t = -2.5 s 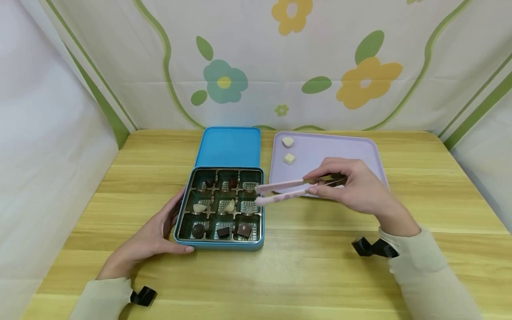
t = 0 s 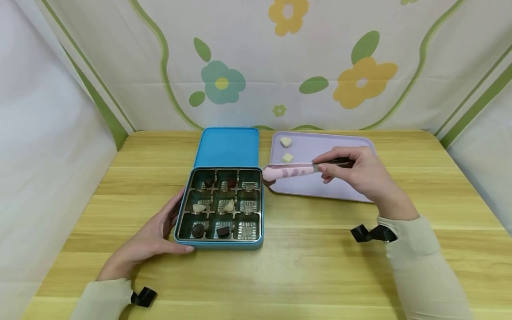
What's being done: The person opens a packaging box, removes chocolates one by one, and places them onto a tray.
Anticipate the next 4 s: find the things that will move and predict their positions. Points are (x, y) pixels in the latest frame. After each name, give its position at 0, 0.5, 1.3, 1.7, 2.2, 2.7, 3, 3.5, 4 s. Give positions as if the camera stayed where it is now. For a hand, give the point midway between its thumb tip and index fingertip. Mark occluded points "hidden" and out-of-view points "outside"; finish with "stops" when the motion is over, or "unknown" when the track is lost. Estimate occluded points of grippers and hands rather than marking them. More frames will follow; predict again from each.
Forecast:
pink-tipped metal tongs: (308, 168) (322, 162) (322, 171) (323, 169) (320, 175) (323, 172) (320, 169) (292, 173) (278, 175)
square brown chocolate: (270, 180) (282, 168) (290, 179) (288, 180) stops
right hand: (319, 166) (333, 161) (330, 169) (331, 167) (328, 174) (331, 171) (328, 167) (300, 173) (284, 174)

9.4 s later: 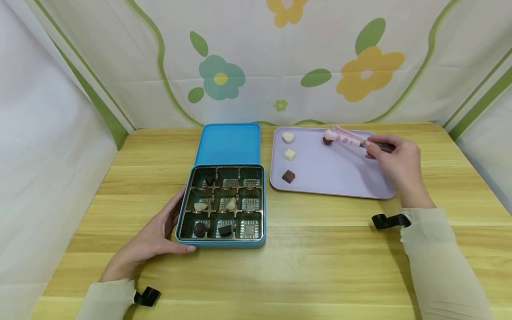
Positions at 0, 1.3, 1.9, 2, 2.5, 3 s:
pink-tipped metal tongs: (358, 141) (351, 140) (320, 144) (310, 149) (271, 184) (246, 184)
right hand: (368, 140) (361, 139) (329, 144) (319, 149) (278, 183) (246, 184)

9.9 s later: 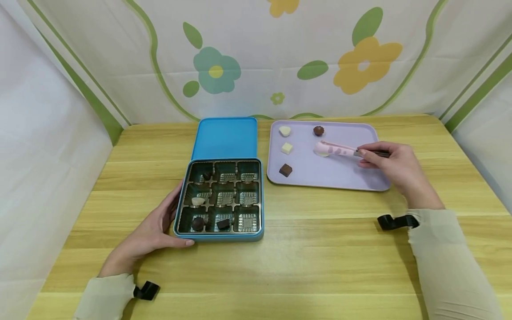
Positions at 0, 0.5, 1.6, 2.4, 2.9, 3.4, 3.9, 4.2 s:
pink-tipped metal tongs: (351, 151) (356, 146) (357, 147) (298, 169) (261, 197) (240, 209) (244, 202) (249, 195)
rectangular dark chocolate: (223, 224) (223, 224) (223, 224) (223, 224) (223, 224) (222, 225) (220, 220) (219, 214)
right hand: (360, 150) (365, 145) (366, 146) (308, 167) (267, 197) (238, 211) (246, 203) (256, 194)

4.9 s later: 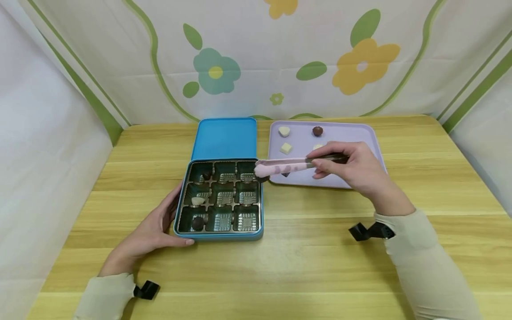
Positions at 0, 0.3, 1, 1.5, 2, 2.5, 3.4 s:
pink-tipped metal tongs: (301, 164) (333, 156) (358, 165) (358, 165) (359, 165) (326, 161) (271, 152)
rectangular dark chocolate: (262, 178) (291, 163) (321, 169) (321, 172) (321, 172) (321, 172) hidden
right hand: (314, 161) (345, 155) (372, 165) (372, 165) (369, 164) (337, 157) (282, 149)

